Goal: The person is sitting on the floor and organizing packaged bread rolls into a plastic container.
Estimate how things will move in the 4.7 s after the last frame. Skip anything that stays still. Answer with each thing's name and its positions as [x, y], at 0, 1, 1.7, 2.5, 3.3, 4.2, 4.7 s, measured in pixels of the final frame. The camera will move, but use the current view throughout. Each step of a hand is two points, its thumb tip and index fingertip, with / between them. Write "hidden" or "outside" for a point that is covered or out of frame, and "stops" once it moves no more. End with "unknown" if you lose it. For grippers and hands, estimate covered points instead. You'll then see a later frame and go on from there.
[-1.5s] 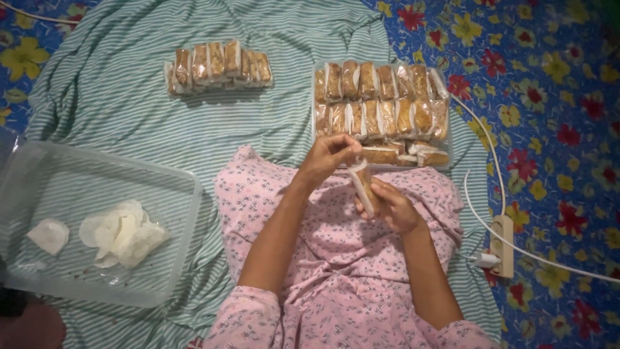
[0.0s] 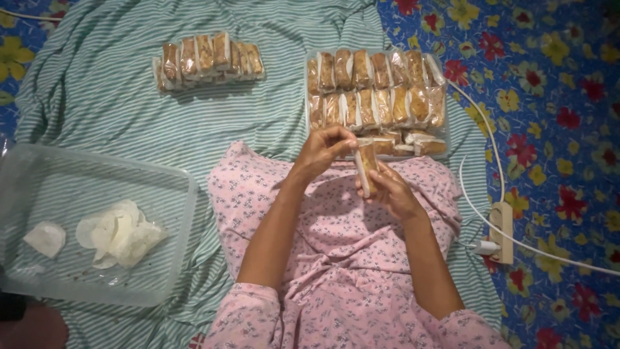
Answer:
plastic-wrapped golden bread roll: [366, 168] [372, 156] [398, 107] [397, 115] [412, 119] stops
left hand: [357, 145]/[357, 140] [344, 132]/[338, 130] [337, 128]/[331, 126] [341, 135]/[336, 129] [345, 129]/[344, 124] [362, 168]/[359, 159] [381, 161]/[384, 153]
right hand: [373, 171]/[362, 160] [374, 166]/[371, 154] [381, 116]/[391, 109] [387, 129]/[388, 115] [391, 159]/[392, 155] [289, 100]/[286, 59] [253, 89]/[245, 33]

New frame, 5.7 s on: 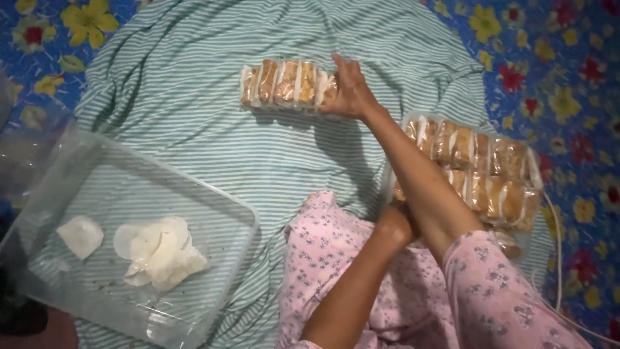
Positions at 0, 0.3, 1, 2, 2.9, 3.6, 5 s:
plastic-wrapped bread roll: [328, 90] [383, 136] [504, 320] [474, 297] [460, 301] [473, 304] [484, 316]
left hand: [427, 225]/[418, 216] [423, 217]/[411, 218] [420, 228]/[420, 230] [415, 264]/[416, 249] [316, 196]/[308, 185] [324, 195]/[308, 180] [326, 187]/[312, 178]
right hand: [318, 110]/[331, 54] [356, 142]/[394, 74] [414, 246]/[498, 200] [429, 247]/[432, 240] [426, 260]/[424, 245] [430, 255]/[427, 245] [435, 261]/[431, 251]

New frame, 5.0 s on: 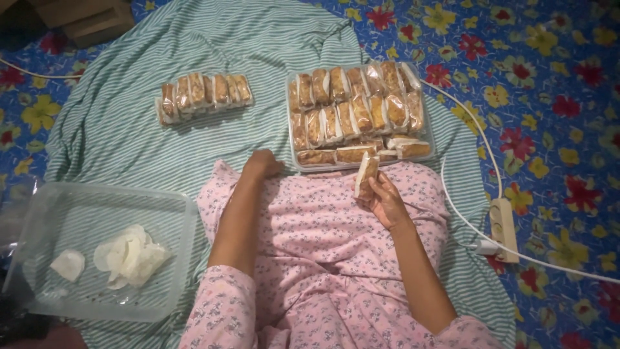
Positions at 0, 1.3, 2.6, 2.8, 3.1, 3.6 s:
plastic-wrapped bread roll: [366, 176] [367, 178] [356, 144] [357, 140] [358, 135] [357, 135]
left hand: [282, 162]/[271, 161] [274, 151]/[271, 149] [347, 161]/[344, 155] [347, 151]/[343, 146] [354, 143]/[347, 142] [358, 155]/[347, 136]
right hand: [370, 176]/[367, 171] [370, 178]/[367, 169] [335, 156]/[337, 148] [358, 140]/[359, 131] stops

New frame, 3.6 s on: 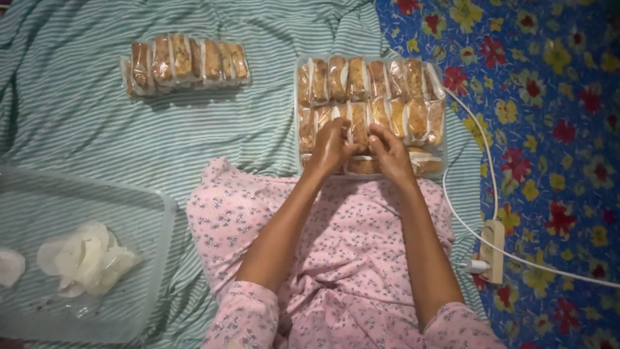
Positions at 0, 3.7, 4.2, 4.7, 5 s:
plastic-wrapped bread roll: [357, 124] [366, 137] stops
plastic-wrapped speckled yellow bread roll: [181, 57] [193, 66] [243, 58] [363, 178] [380, 190]
left hand: [363, 152]/[352, 129] [194, 72]/[172, 59] [256, 72]/[242, 68] [366, 184]/[354, 162] [373, 201]/[366, 183]
right hand: [371, 138]/[371, 125] [494, 274]/[494, 267] [446, 247]/[449, 241] [382, 198]/[380, 176] [377, 190]/[378, 172]

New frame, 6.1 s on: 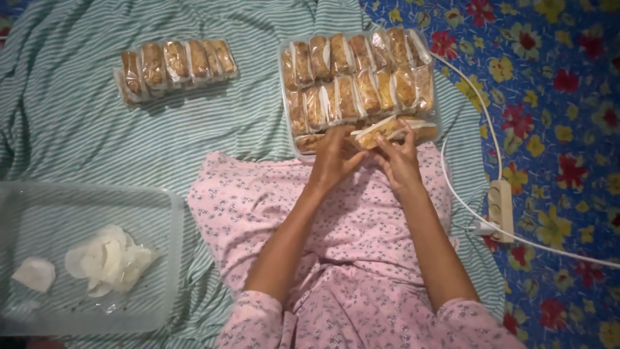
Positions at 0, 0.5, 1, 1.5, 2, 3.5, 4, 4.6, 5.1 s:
plastic-wrapped brown bread roll: [131, 73] [131, 73] [131, 73] [131, 73] [123, 69] [260, 88] [360, 156] [338, 214] [338, 235]
left hand: [368, 156]/[357, 129] [367, 143]/[364, 134] [407, 155]/[402, 125] [348, 105]/[356, 86] [148, 88]/[144, 81] [266, 122]/[250, 86] [358, 181]/[349, 153] [334, 177]/[338, 170] [331, 184]/[339, 182]
right hand: [379, 136]/[402, 119] [389, 142]/[403, 124] [413, 125]/[394, 115] [351, 130]/[352, 79] [380, 156]/[390, 122] [358, 169]/[359, 142] [358, 160]/[362, 142] [342, 211]/[338, 190] [342, 234]/[334, 226]

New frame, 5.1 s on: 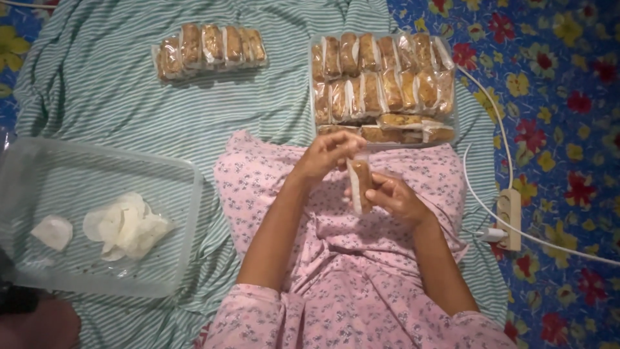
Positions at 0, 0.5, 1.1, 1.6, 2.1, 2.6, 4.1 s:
plastic-wrapped brown bread roll: [359, 185] [360, 207] [372, 160] [406, 46] [395, 30] [389, 39] [386, 43]
left hand: [355, 142]/[362, 143] [362, 182]/[364, 178] [346, 135]/[347, 140] [338, 122]/[339, 128] [349, 117]/[349, 122] [350, 112]/[354, 118] [344, 130]/[345, 133]
right hand: [362, 188]/[354, 181] [363, 211]/[352, 206] [372, 170]/[366, 162] [405, 50]/[407, 47] [386, 43]/[392, 35] [393, 39]/[394, 44] [393, 143]/[399, 124]

